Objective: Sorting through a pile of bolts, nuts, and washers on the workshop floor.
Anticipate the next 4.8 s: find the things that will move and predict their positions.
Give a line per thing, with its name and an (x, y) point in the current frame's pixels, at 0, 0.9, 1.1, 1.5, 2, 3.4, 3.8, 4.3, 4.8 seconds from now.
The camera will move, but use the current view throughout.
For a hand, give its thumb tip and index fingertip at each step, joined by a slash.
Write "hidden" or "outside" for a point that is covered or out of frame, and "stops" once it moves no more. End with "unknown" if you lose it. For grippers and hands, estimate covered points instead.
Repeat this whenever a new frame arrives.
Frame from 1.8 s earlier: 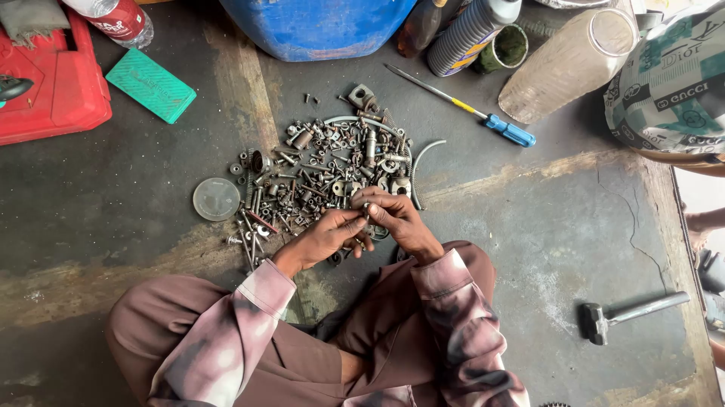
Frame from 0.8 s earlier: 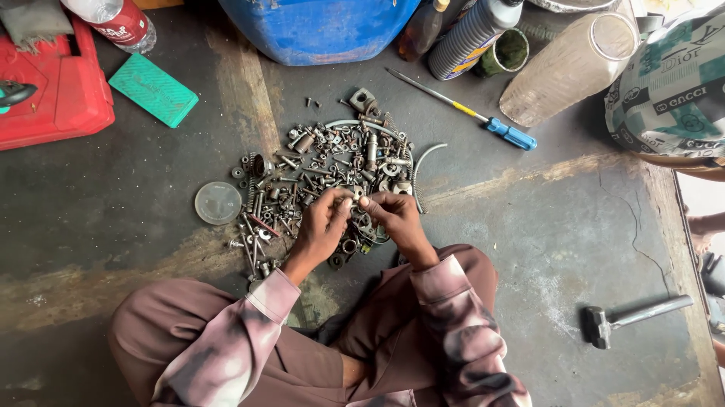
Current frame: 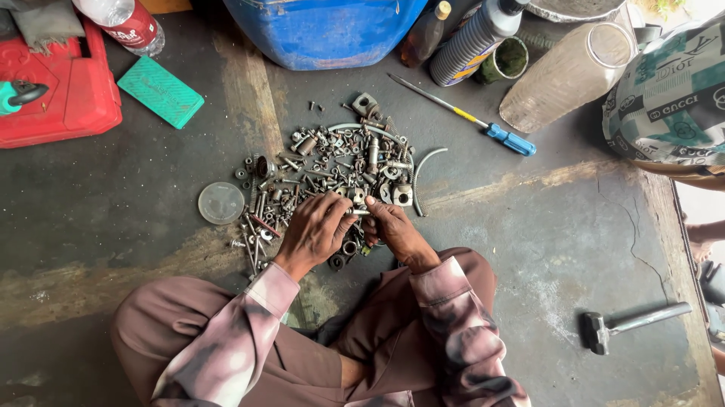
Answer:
small steel bolt: (358, 211) (350, 204) (350, 204) (351, 206) (350, 204) (409, 260) (395, 255) (378, 250) (363, 245)
left hand: (356, 215)/(347, 206) (331, 195)/(341, 220) (333, 195)/(341, 221) (335, 197)/(342, 221) (336, 195)/(342, 217) (411, 266)/(419, 272) (380, 263)/(393, 263) (374, 250)/(384, 251) (361, 245)/(363, 250)
right hand: (371, 197)/(372, 221) (373, 203)/(368, 191) (368, 207)/(362, 196) (371, 204)/(366, 201) (368, 207)/(360, 197) (430, 242)/(420, 230) (412, 267)/(401, 255) (402, 270)/(398, 258) (374, 259)/(372, 248)

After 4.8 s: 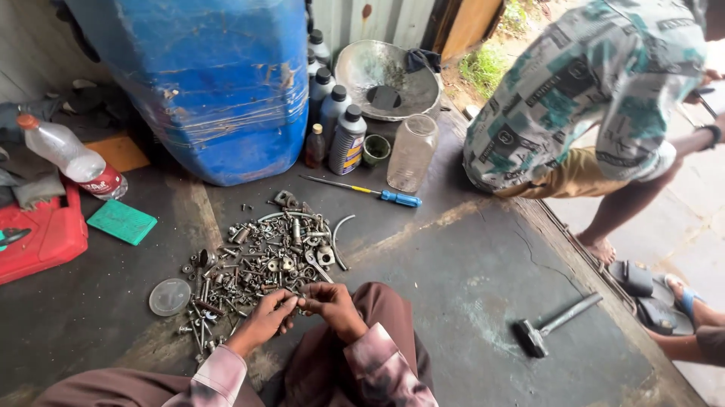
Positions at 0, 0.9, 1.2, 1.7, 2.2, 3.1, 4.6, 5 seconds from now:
small steel bolt: (297, 298) (277, 293) (277, 293) (280, 289) stops
left hand: (295, 298)/(299, 304) (285, 288)/(283, 294) (281, 290)/(283, 293) (283, 290)/(283, 290) (285, 287)/(283, 287) (289, 289)/(285, 290) (288, 283)/(286, 285) (285, 279)/(285, 287)
right hand: (300, 301)/(299, 294) (294, 294)/(295, 287) (292, 293)/(292, 284) (292, 292)/(294, 283) (291, 286)/(290, 283) (295, 277)/(296, 294) (295, 278)/(291, 285) (290, 285)/(288, 282)

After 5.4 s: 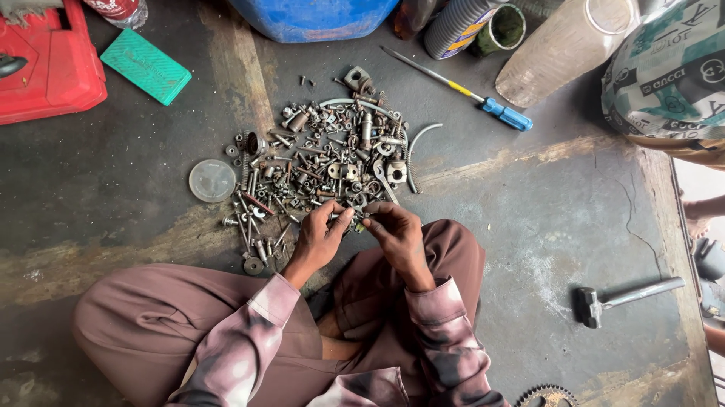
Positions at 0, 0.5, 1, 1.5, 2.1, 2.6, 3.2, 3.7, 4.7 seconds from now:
left hand: (352, 210)/(345, 217) (355, 215)/(349, 218) (356, 217)/(350, 220) (358, 219)/(353, 222) (361, 223)/(354, 225) (354, 216)/(350, 220) (355, 217)/(351, 219) (356, 217)/(351, 220) (349, 213)/(344, 228)
right hand: (365, 221)/(367, 211) (361, 226)/(359, 215) (366, 220)/(359, 222) (368, 215)/(366, 236) (368, 215)/(364, 227) (364, 225)/(358, 216) (363, 226)/(358, 218) (367, 221)/(359, 226) (365, 218)/(361, 237)

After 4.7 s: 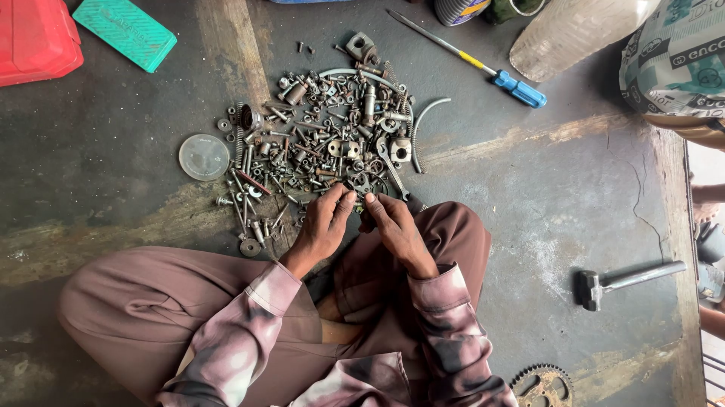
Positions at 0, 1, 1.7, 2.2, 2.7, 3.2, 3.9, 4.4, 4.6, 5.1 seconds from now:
small steel bolt: (357, 199) (353, 198) (354, 198) (357, 202) (359, 194) (341, 186) (341, 179) (344, 182) (346, 186) (345, 190)
left hand: (352, 193)/(346, 207) (351, 192)/(344, 205) (351, 193)/(346, 205) (356, 207)/(354, 200) (356, 199)/(356, 200) (335, 191)/(342, 196) (342, 190)/(342, 195) (343, 191)/(343, 179) (340, 191)/(346, 175) (337, 194)/(346, 177)
right hand: (369, 197)/(363, 217) (360, 197)/(354, 208) (360, 194)/(358, 211) (364, 190)/(370, 207) (387, 165)/(402, 145) (373, 175)/(369, 157) (356, 186)/(346, 167) (361, 187)/(349, 174) (356, 186)/(357, 181) (356, 197)/(353, 185)

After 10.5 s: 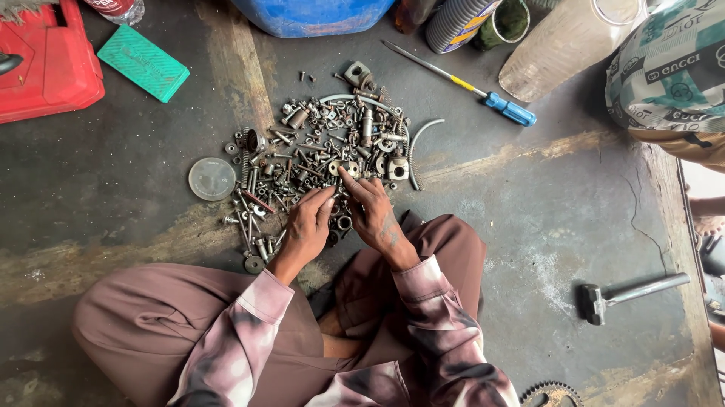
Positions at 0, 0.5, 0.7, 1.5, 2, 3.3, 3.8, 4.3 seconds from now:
right hand: (350, 200)/(342, 164) (353, 202)/(339, 162) (350, 202)/(339, 162) (352, 202)/(335, 169) (350, 197)/(341, 166) (346, 200)/(347, 166) (342, 212)/(340, 179) (340, 218)/(337, 185)

